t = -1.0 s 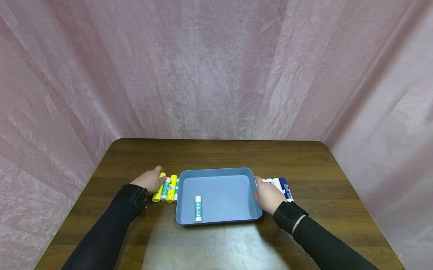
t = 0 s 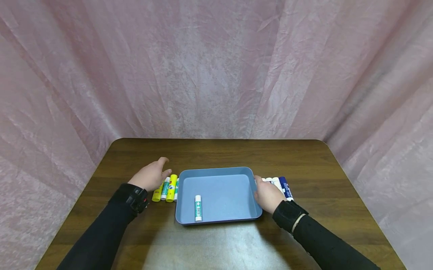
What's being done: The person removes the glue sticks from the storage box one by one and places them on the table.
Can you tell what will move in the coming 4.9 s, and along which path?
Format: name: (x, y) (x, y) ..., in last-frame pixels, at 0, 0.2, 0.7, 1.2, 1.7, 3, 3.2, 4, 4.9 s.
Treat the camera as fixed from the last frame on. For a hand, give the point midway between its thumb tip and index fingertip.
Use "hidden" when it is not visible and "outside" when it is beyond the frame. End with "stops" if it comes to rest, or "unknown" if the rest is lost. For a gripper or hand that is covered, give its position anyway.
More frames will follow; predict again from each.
left hand: (168, 166) (172, 166) (185, 172) (194, 177) (197, 185) (201, 202) (202, 203) (203, 205) (202, 195)

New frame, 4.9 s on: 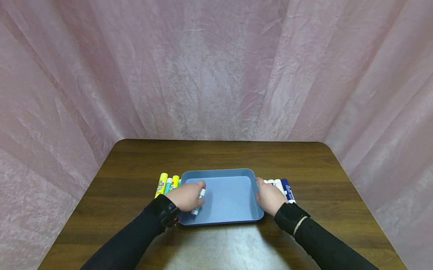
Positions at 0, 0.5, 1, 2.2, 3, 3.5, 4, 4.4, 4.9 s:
white and green glue stick: (199, 202) (197, 194) (193, 190) (178, 181) (169, 178) (163, 178) (158, 178) (154, 180) (153, 183)
left hand: (203, 196) (201, 188) (197, 183) (181, 173) (172, 171) (166, 170) (161, 171) (157, 172) (155, 175)

